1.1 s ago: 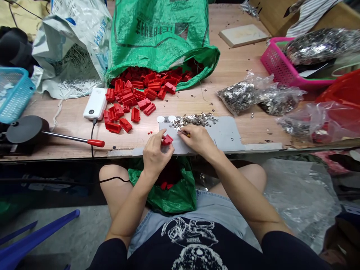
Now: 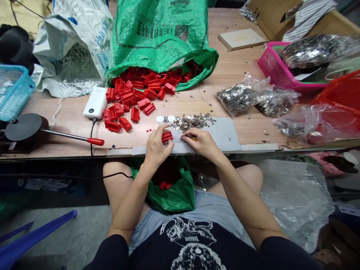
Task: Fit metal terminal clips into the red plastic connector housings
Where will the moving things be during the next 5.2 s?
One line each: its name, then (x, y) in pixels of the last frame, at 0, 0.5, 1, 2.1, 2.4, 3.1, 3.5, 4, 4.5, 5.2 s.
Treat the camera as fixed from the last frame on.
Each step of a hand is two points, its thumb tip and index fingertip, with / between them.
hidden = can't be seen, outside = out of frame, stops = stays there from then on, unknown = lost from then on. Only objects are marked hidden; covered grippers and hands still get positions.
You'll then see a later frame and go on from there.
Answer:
red plastic connector housing: (167, 137) (168, 140) (168, 137) (173, 127) stops
small yellow-handled screwdriver: (191, 137) (194, 136) (181, 141) (182, 130) stops
left hand: (168, 141)/(170, 127) (175, 143)/(164, 131) (169, 143)/(168, 125) (173, 138)/(172, 128) (174, 137)/(171, 132) stops
right hand: (183, 137)/(182, 138) (184, 138)/(184, 138) (174, 141)/(172, 143) (173, 135)/(172, 129) stops

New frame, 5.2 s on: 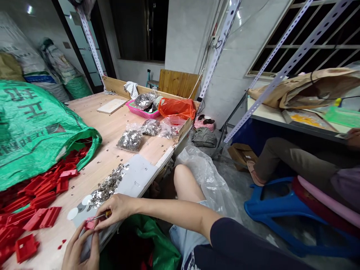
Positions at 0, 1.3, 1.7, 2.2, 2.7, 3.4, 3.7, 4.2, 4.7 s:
red plastic connector housing: (91, 223) (89, 229) (91, 233) (91, 224) (89, 227) (93, 242) (94, 244) (96, 241) (96, 232)
small yellow-handled screwdriver: (105, 214) (105, 219) (106, 221) (107, 213) (106, 216) (109, 227) (112, 230) (110, 228) (117, 226)
left hand: (97, 232)/(93, 228) (96, 237)/(94, 232) (94, 243)/(96, 236) (98, 235)/(94, 228) (97, 233)/(94, 228) (98, 247)/(101, 241) (102, 248)/(102, 242) (100, 245)/(101, 241) (102, 237)/(103, 231)
right hand: (96, 231)/(95, 224) (94, 237)/(96, 230) (94, 240)/(95, 234) (94, 231)/(96, 223) (94, 231)/(97, 224) (101, 240)/(102, 237) (104, 242)/(104, 239) (103, 233)/(103, 231) (110, 233)/(114, 229)

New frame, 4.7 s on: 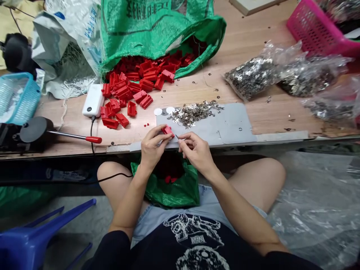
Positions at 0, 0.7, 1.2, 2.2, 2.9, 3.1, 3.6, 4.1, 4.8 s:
right hand: (179, 142)/(179, 141) (176, 143)/(175, 142) (178, 141)/(178, 145) (176, 143)/(177, 148) (177, 142)/(177, 142) stops

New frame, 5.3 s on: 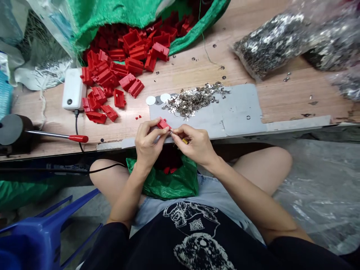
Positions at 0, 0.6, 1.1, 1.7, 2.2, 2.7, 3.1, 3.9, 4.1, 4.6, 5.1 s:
red plastic connector housing: (119, 98) (119, 98) (121, 102) (160, 125) (161, 124) (162, 126) (163, 127) (169, 130) (168, 130) (166, 128) (163, 125)
small yellow-handled screwdriver: (183, 140) (184, 132) hidden hidden (234, 87) (242, 86) (248, 98) (174, 124) (174, 125) (229, 93) hidden
left hand: (168, 132)/(168, 131) (165, 137)/(170, 135) (175, 182)/(172, 167) (164, 141)/(150, 121) (166, 131)/(155, 113) (168, 134)/(154, 113) (166, 134)/(153, 114) (169, 140)/(155, 119) (169, 140)/(155, 119) (167, 136)/(158, 118) (168, 133)/(157, 115)
right hand: (174, 136)/(173, 136) (169, 135)/(175, 128) (112, 106)/(120, 106) (165, 132)/(169, 135) (225, 92)/(223, 91) (231, 89)/(225, 88) (236, 100)/(233, 97) (165, 125)/(160, 125) (165, 125)/(161, 127) (218, 96)/(215, 92) outside

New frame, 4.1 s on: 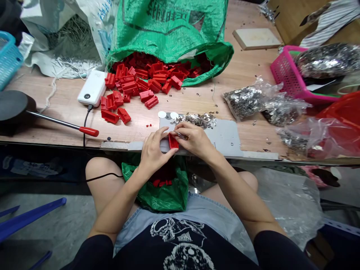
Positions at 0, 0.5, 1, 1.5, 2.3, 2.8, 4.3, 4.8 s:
red plastic connector housing: (173, 140) (176, 138) (179, 135) (177, 138) (174, 137) (174, 135) (172, 141) (169, 142)
small yellow-handled screwdriver: (183, 136) (224, 122) hidden hidden (183, 146) hidden (188, 125) (171, 114)
left hand: (175, 148)/(169, 128) (175, 145)/(170, 128) (177, 142)/(171, 125) (178, 144)/(169, 125) (175, 145)/(174, 133) (176, 144)/(173, 133) (174, 147)/(171, 128) (171, 148)/(170, 129)
right hand: (175, 135)/(171, 136) (216, 122)/(213, 119) (327, 113)/(322, 111) (254, 131)/(245, 123) (179, 141)/(172, 140) (176, 141)/(173, 141) (186, 127)/(182, 126) (167, 117)/(166, 118)

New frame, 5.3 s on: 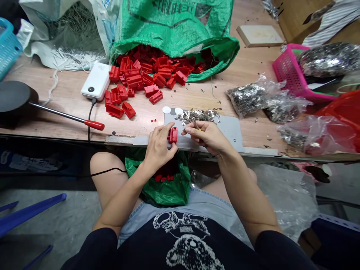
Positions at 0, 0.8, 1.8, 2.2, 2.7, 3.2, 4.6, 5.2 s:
red plastic connector housing: (156, 97) (156, 97) (156, 97) (156, 97) (156, 97) (156, 97) (156, 97) (164, 105)
small yellow-handled screwdriver: (196, 127) (193, 134) (194, 135) (188, 142) (187, 140) (186, 141) (198, 128) hidden
left hand: (173, 143)/(175, 124) (175, 138)/(173, 120) (178, 141)/(177, 130) (178, 137)/(178, 138) (178, 137)/(180, 136) (178, 137)/(179, 137) (177, 141)/(179, 143) (176, 148)/(174, 138)
right hand: (185, 129)/(186, 131) (186, 135)/(183, 137) (193, 137)/(189, 135) (186, 142)/(181, 140) (185, 142)/(181, 141) (185, 141)/(180, 142) (191, 127)/(189, 123) (163, 99)/(166, 112)

